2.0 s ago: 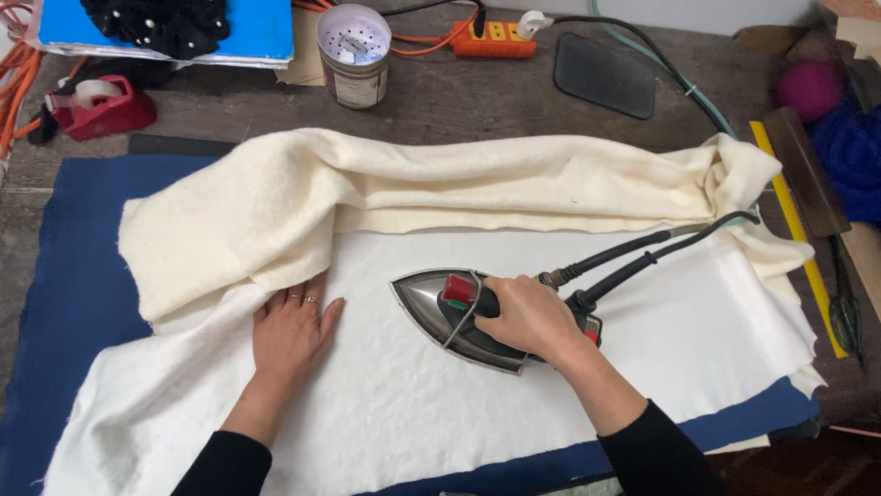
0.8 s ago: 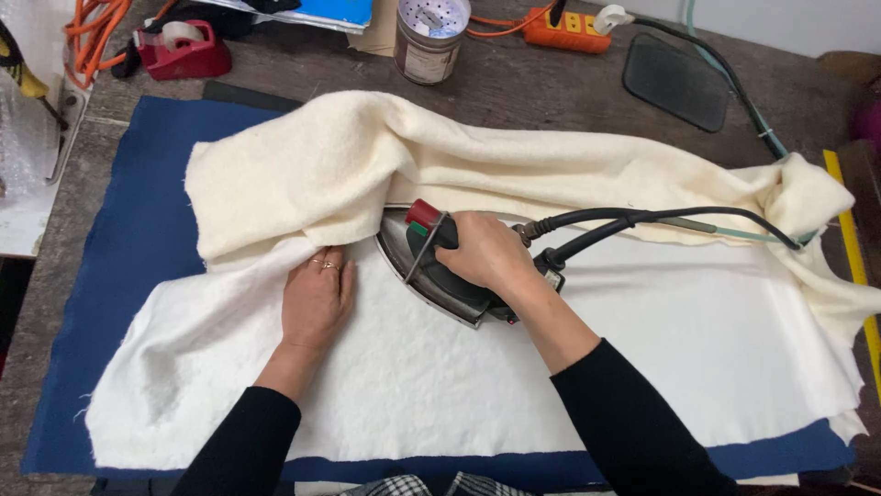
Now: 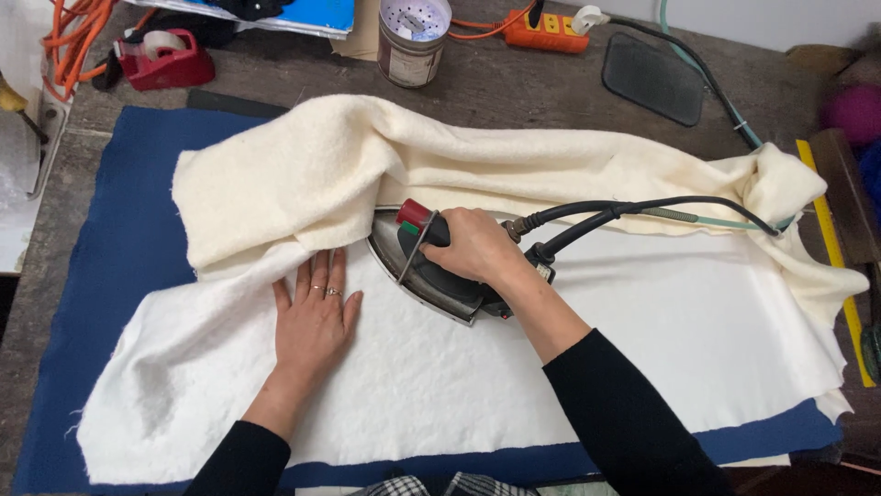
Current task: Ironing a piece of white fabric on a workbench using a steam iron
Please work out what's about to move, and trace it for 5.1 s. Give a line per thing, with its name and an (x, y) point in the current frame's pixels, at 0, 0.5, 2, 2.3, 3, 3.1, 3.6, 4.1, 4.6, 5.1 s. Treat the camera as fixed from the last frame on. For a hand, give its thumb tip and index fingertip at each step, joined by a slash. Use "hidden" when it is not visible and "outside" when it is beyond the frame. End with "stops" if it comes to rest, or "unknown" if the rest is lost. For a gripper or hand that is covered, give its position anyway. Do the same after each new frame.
black and silver steam iron: (449, 262) (448, 262) (477, 317) (477, 318) (473, 319) (472, 319) (466, 315) (428, 287) stops
left hand: (359, 294)/(341, 251) (359, 298)/(342, 256) (357, 309)/(342, 262) (357, 308)/(343, 262) (355, 309)/(339, 263) (355, 309)/(339, 263) (352, 307)/(331, 266) (334, 303)/(319, 268) stops
right hand: (427, 246)/(440, 229) (432, 249)/(441, 227) (457, 309)/(466, 303) (457, 309)/(466, 304) (456, 311)/(466, 308) (457, 313)/(461, 306) (446, 304)/(460, 297) (406, 277)/(424, 267) (407, 280)/(422, 244) (406, 280)/(419, 252)

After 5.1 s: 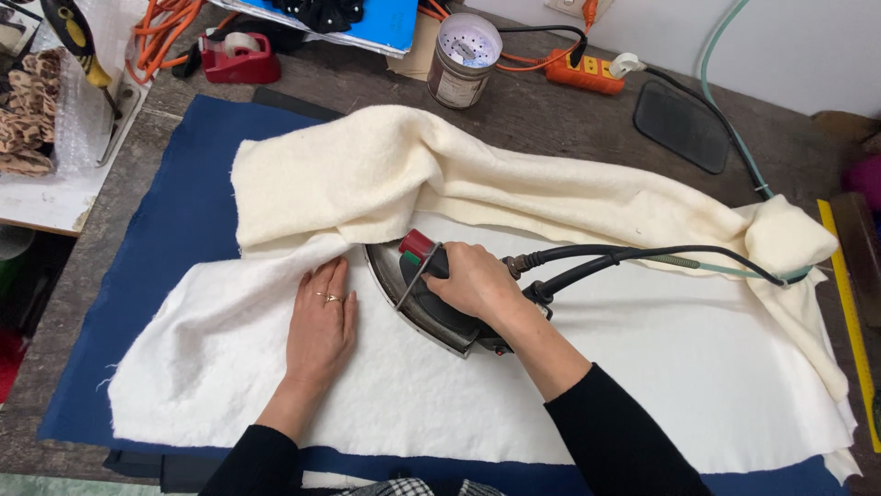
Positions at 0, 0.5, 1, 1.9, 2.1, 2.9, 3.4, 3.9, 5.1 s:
black and silver steam iron: (449, 291) (477, 315) (566, 377) (563, 381) (526, 377) (469, 378) stops
left hand: (354, 294)/(346, 260) (354, 296)/(346, 263) (417, 314)/(416, 275) (433, 318)/(426, 278) (376, 324)/(366, 281) (352, 320)/(348, 288) unknown
right hand: (431, 280)/(444, 256) (460, 317)/(469, 295) (559, 389)/(559, 367) (553, 387)/(561, 372) (511, 383)/(521, 363) (455, 385)/(464, 354) (458, 386)/(463, 349) (458, 386)/(464, 347) (457, 384)/(465, 356)

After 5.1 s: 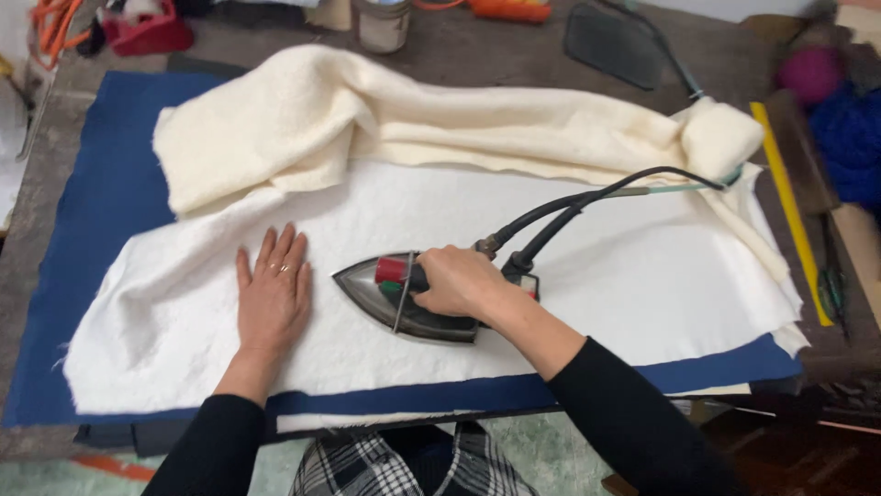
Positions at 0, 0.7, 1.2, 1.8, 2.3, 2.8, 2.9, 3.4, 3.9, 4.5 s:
black and silver steam iron: (431, 295) (508, 337) (508, 338) (503, 340) (502, 341) (494, 342) (483, 343) (412, 354) stops
left hand: (309, 266)/(304, 236) (352, 283)/(346, 247) (388, 312)/(383, 271) (381, 313)/(376, 272) (370, 320)/(372, 282) (294, 356)/(296, 310) (293, 355)/(296, 310) (258, 416)/(282, 368) (280, 391)/(283, 377) (261, 376)/(279, 374)
right hand: (417, 300)/(425, 277) (502, 349)/(502, 334) (501, 349)/(504, 329) (491, 348)/(497, 327) (493, 351)/(499, 328) (484, 350)/(489, 330) (470, 355)/(481, 338) (402, 373)/(419, 351) stops

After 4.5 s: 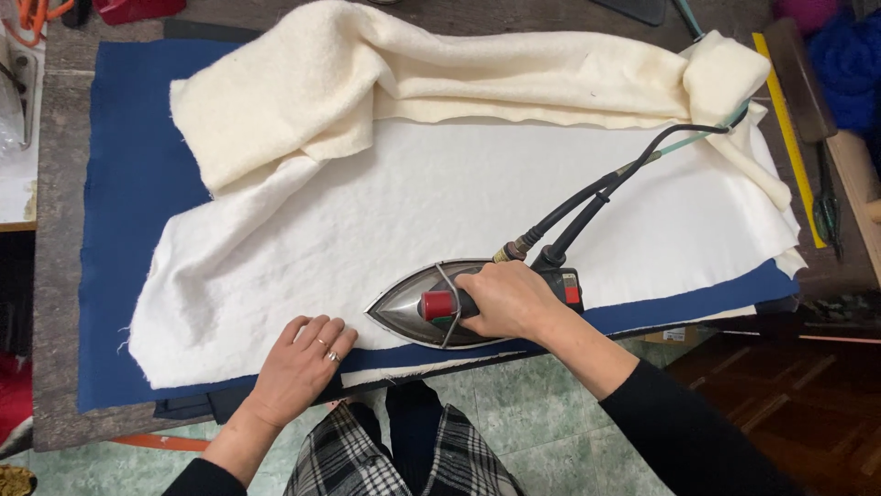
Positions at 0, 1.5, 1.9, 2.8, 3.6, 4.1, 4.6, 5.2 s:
black and silver steam iron: (472, 302) (473, 308) (509, 300) (579, 288) (515, 287) (444, 241) (422, 221) (417, 222)
left hand: (332, 336)/(348, 333) (350, 300)/(345, 258) (347, 301)/(344, 258) (459, 291)/(457, 248) (388, 275)/(378, 229) (355, 251)/(342, 210) stops
right hand: (465, 321)/(477, 302) (467, 328)/(467, 307) (507, 321)/(509, 303) (580, 309)/(590, 297) (501, 287)/(504, 264) (425, 222)/(459, 216) (410, 202)/(447, 188) (401, 198)/(444, 190)

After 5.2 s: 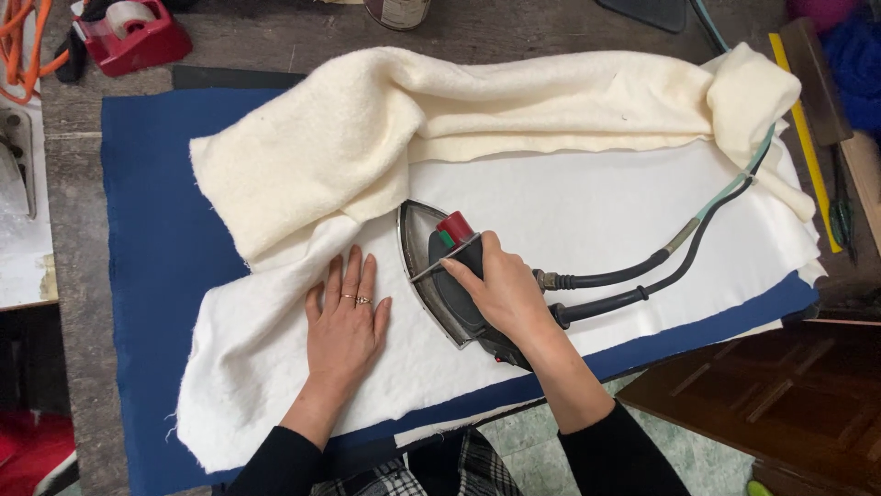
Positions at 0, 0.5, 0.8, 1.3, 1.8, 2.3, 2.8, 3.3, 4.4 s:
black and silver steam iron: (463, 280) (458, 280) (456, 278) (455, 277) (448, 267) (450, 268) (451, 274) (444, 305) (435, 277)
right hand: (448, 260)/(485, 240) (442, 260)/(464, 252) (445, 260)/(468, 249) (444, 253)/(483, 239) (431, 243)/(469, 230) (436, 243)/(466, 231) (431, 245)/(456, 257) (427, 286)/(462, 267) (423, 247)/(455, 238)

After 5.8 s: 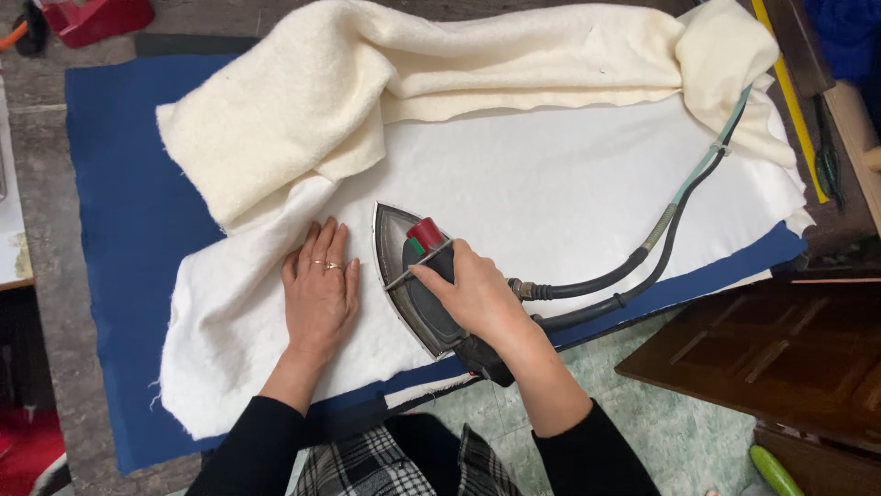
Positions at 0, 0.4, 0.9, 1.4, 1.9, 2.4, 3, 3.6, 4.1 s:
black and silver steam iron: (436, 287) (440, 309) (441, 314) (435, 310) (413, 247) (468, 315) (531, 308) (514, 319) (591, 280)
left hand: (355, 262)/(343, 228) (355, 259)/(346, 229) (349, 262)/(343, 233) (348, 262)/(342, 233) (350, 260)/(344, 231) (348, 259)/(343, 229) (402, 248)/(388, 204) (397, 252)/(385, 205) (458, 243)/(440, 196)
right hand: (418, 269)/(453, 249) (422, 292)/(460, 273) (418, 294)/(446, 282) (416, 289)/(454, 273) (398, 214)/(432, 218) (443, 330)/(469, 304) (539, 337)/(533, 315) (521, 356)/(517, 335) (599, 304)/(595, 291)

